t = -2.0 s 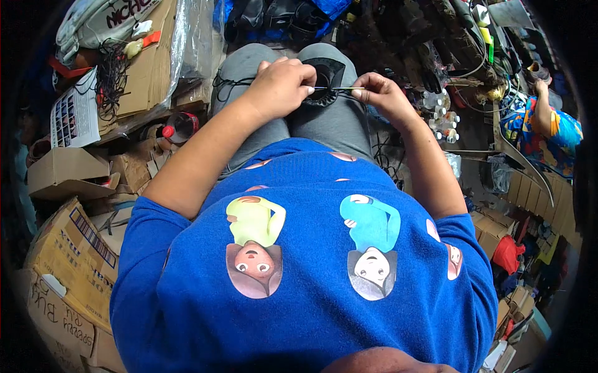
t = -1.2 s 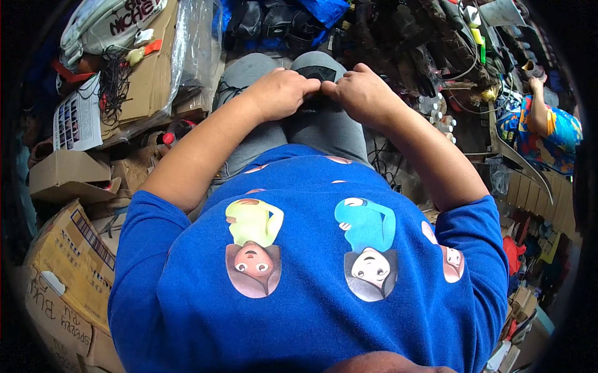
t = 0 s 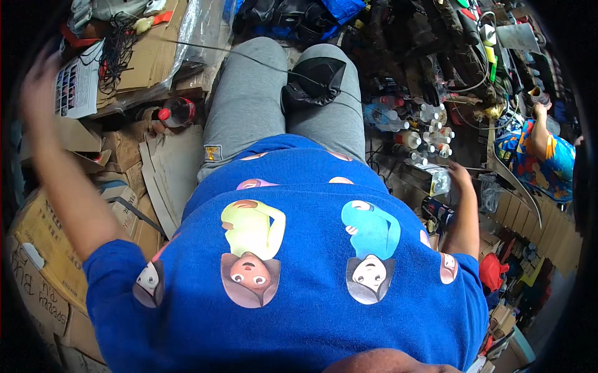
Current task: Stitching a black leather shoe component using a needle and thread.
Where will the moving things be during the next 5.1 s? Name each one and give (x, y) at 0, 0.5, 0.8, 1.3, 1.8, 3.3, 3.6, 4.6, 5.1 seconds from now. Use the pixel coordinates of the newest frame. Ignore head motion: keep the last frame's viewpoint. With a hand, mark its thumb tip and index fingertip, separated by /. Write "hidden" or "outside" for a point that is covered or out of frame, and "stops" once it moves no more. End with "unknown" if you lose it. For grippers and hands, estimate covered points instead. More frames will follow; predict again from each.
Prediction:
long black stitching thread: (280, 71) (275, 80) (237, 58) (237, 52) (236, 53) (346, 94) (305, 76) (225, 63) (221, 57)
left hand: (56, 57)/(54, 50) (255, 81)/(258, 75) (320, 79)/(332, 59) (325, 89)/(327, 84) (318, 90)/(329, 86) (269, 36)/(277, 41) (268, 17)/(269, 40) (336, 85)/(327, 72) (328, 83)/(335, 77)
right hand: (445, 169)/(447, 162) (367, 98)/(366, 104) (357, 90)/(349, 81) (341, 99)/(338, 91) (344, 101)/(338, 97) (364, 65)/(355, 70) (387, 71)/(380, 91) (342, 105)/(351, 110) (355, 104)/(348, 94)

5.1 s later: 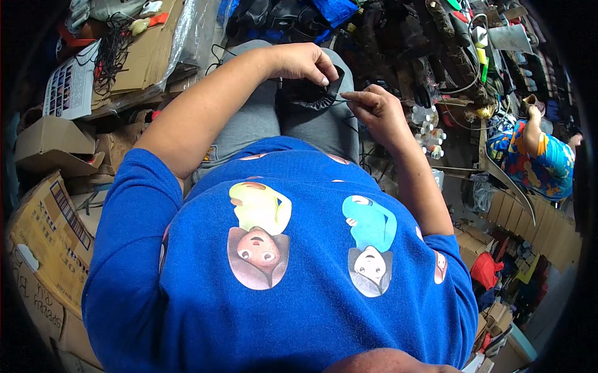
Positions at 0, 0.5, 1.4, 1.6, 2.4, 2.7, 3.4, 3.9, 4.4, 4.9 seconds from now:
black leather shoe piece: (311, 90) (311, 90) (309, 89) (309, 88) (315, 84) (319, 83) (322, 81) (321, 85) (322, 83) (316, 80)
long black stitching thread: (220, 56) (219, 56) (220, 55) (217, 57) (233, 67) (235, 66) stops
steel sewing needle: (338, 94) (332, 94) (327, 90) (327, 90) (327, 92) (327, 92) hidden hidden hidden hidden
left hand: (326, 86)/(334, 80) (319, 88)/(333, 83) (324, 87)/(333, 81) (307, 69)/(333, 62) (302, 87)/(314, 85) (309, 90)/(318, 87) (318, 95)/(316, 91) (311, 88)/(313, 86) (312, 89)/(314, 86) (304, 89)/(309, 85)
right hand: (352, 108)/(346, 97) (346, 106)/(341, 96) (338, 96)/(335, 93) (334, 98)/(333, 91) (348, 99)/(335, 91) (345, 101)/(334, 91) (330, 96)/(333, 93) (347, 108)/(348, 104) (370, 104)/(371, 104) (341, 92)/(338, 90)

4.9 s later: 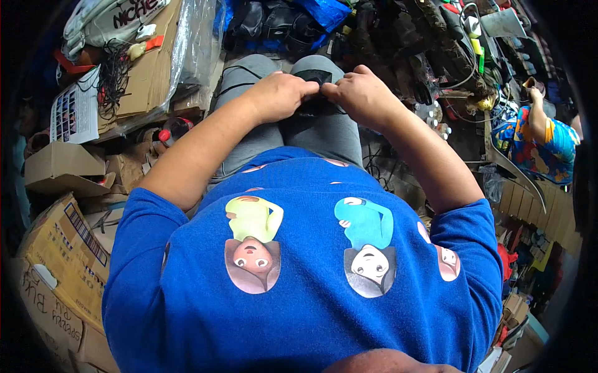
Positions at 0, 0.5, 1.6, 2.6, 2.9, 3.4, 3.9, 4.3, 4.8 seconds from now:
black leather shoe piece: (315, 89) (305, 95) (305, 95) (307, 100) (308, 101) (305, 101) (315, 91) (306, 96) (306, 96)
long black stitching thread: (237, 79) (270, 83) (270, 95) (239, 66) (239, 65) (239, 66) (247, 72) (315, 103) (261, 92)
left hand: (304, 99)/(309, 94) (266, 55)/(269, 57) (245, 93)/(241, 92) (323, 97)/(329, 92) (318, 101)/(329, 95) (317, 91)/(327, 86) (302, 106)/(301, 99) (265, 37)/(268, 56) (238, 82)/(241, 62)
right hand: (340, 98)/(338, 97) (373, 47)/(361, 51) (367, 100)/(372, 106) (341, 107)/(339, 100) (342, 109)/(339, 106) (334, 102)/(330, 97) (342, 97)/(342, 97) (380, 73)/(378, 94) (363, 97)/(362, 71)

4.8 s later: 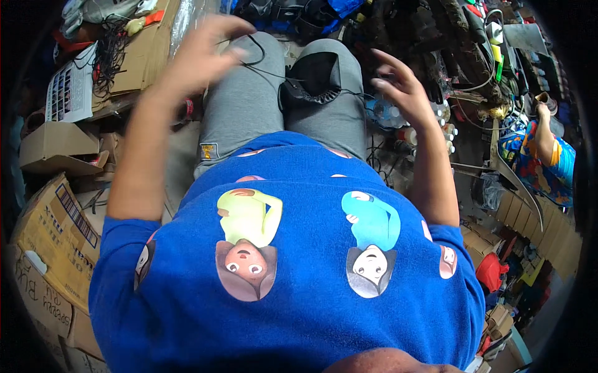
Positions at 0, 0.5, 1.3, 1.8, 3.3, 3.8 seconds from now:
black leather shoe piece: (311, 80) (326, 80) (318, 86) (318, 86) (315, 85) (320, 80)
long black stitching thread: (266, 72) (248, 56) (249, 50) (252, 39) (249, 39) (247, 56)
steel sewing needle: hidden hidden hidden (345, 91) hidden (331, 83)
left hand: (242, 60)/(247, 39) (311, 101)/(314, 91) (343, 83)/(337, 75) (329, 81)/(342, 76) (330, 82)/(343, 77) (296, 92)/(307, 84)
right hand: (375, 88)/(376, 61) (353, 75)/(352, 73) (361, 109)/(372, 112) (364, 105)/(354, 92) (345, 95)/(343, 88) (350, 110)/(341, 94)

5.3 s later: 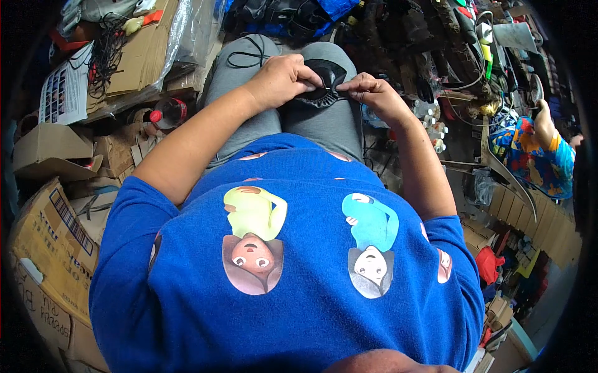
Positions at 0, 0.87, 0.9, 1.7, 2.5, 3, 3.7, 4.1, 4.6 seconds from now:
black leather shoe piece: (322, 81) (317, 82) (317, 81) (316, 81) (315, 81) (306, 81) (306, 81) (319, 80) (313, 81)
long black stitching thread: (247, 56) (245, 55) (245, 55) (251, 56) (254, 56) (266, 56) (267, 70) (243, 55) (238, 46)
steel sewing needle: (320, 88) (324, 83) (325, 83) (342, 88) hidden hidden hidden hidden hidden
steel sewing needle: (330, 85) (330, 81) (330, 81) (317, 87) hidden hidden hidden hidden hidden
left hand: (308, 86)/(318, 81) (310, 82)/(320, 77) (311, 81)/(320, 76) (305, 87)/(303, 82) (312, 84)/(315, 82) (238, 57)/(242, 56) unknown
right hand: (354, 98)/(339, 88) (341, 91)/(335, 84) (341, 91)/(335, 84) (348, 90)/(351, 89) (351, 89)/(349, 85) (387, 79)/(385, 78) (461, 147)/(463, 143) (348, 97)/(344, 93) (379, 87)/(372, 80)

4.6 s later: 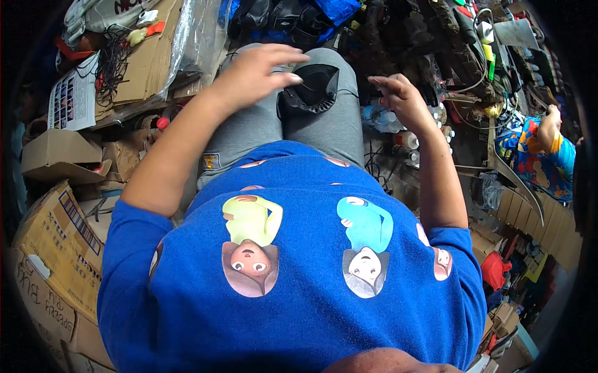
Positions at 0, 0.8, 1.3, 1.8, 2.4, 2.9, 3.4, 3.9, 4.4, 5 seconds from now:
long black stitching thread: (238, 56) (239, 58) (234, 58) (245, 63) (303, 67) (247, 77) (237, 83) (342, 105) (360, 127) (359, 128)
left hand: (295, 77)/(300, 61) (323, 93)/(332, 87) (317, 96)/(332, 93) (300, 97)/(302, 86) (278, 24)/(296, 42) (214, 57)/(217, 42) (302, 115)/(310, 104) (332, 94)/(327, 82) (326, 87)/(332, 82) (319, 90)/(332, 85)
right hand: (379, 92)/(373, 85) (346, 104)/(342, 95) (344, 99)/(339, 99) (344, 102)/(344, 95) (384, 71)/(382, 90) (394, 102)/(393, 85) (330, 87)/(340, 86) (343, 111)/(352, 120) (359, 110)/(351, 97) (359, 107)/(348, 98)

